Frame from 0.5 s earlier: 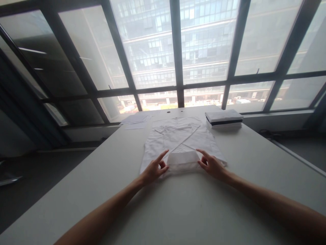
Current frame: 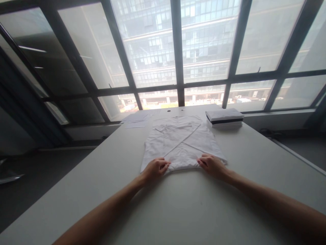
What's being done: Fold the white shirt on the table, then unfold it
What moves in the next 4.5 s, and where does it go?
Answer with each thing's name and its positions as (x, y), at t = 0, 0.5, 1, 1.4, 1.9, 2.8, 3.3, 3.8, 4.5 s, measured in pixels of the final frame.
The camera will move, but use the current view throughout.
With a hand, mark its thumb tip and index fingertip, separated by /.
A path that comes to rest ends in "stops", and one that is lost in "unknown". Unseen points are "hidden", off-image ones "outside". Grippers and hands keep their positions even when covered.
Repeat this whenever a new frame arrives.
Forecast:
left hand: (169, 165)/(171, 165) (174, 177)/(180, 165) (174, 178)/(180, 164) unknown
right hand: (199, 161)/(202, 167) (197, 170)/(189, 161) (196, 173)/(187, 164) (197, 174)/(187, 165) (197, 173)/(187, 165) (196, 177)/(188, 164) (196, 170)/(188, 166) stops

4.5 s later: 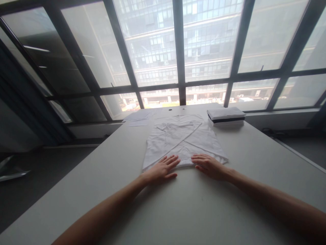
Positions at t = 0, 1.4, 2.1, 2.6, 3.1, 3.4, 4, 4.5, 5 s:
right hand: (197, 167)/(190, 163) (197, 173)/(187, 164) (196, 173)/(187, 163) (197, 175)/(187, 162) (196, 169)/(188, 165) (195, 173)/(186, 163) stops

